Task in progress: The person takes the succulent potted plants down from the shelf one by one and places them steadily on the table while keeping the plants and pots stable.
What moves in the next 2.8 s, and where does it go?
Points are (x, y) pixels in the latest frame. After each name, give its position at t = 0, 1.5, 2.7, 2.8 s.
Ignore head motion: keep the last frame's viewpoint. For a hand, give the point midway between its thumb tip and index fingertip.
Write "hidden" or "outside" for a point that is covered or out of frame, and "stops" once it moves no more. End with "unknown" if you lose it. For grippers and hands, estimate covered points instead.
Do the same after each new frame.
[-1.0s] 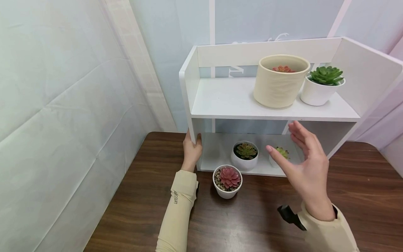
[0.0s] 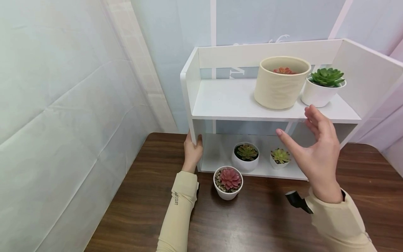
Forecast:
right hand: (299, 121) (297, 95) (289, 86) (289, 85)

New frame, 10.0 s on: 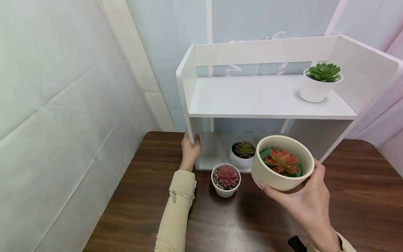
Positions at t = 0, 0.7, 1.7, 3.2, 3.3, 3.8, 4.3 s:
large cream pot with red-orange succulent: (282, 163) (278, 173) (270, 180) (263, 182) stops
right hand: (289, 172) (286, 181) (278, 188) (271, 188) stops

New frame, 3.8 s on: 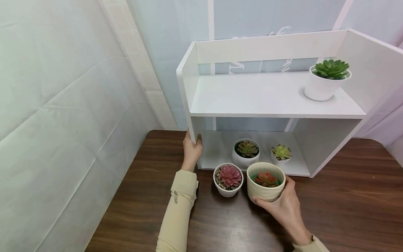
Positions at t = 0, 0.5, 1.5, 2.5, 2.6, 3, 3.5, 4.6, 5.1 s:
right hand: (274, 189) (272, 188) (272, 188) (273, 189) (274, 188) (276, 186) (279, 182) (292, 172) (297, 168)

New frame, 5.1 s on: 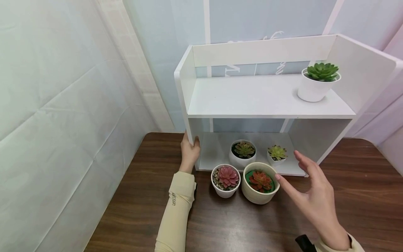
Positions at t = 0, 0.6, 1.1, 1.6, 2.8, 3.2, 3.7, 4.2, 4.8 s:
right hand: (292, 166) (299, 156) (312, 140) (322, 128) (338, 100) (337, 93) (335, 82) (332, 80) (326, 82)

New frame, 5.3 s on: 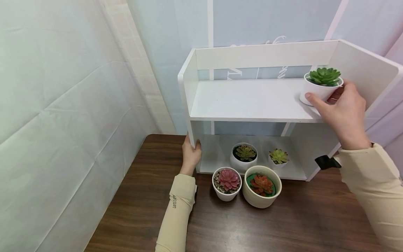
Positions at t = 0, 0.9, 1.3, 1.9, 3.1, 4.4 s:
white pot with bright green succulent: (321, 87) (326, 88) (330, 92) (332, 96) (339, 114) (337, 141)
right hand: (327, 90) (330, 90) (335, 94) (338, 99) (347, 117) (344, 146)

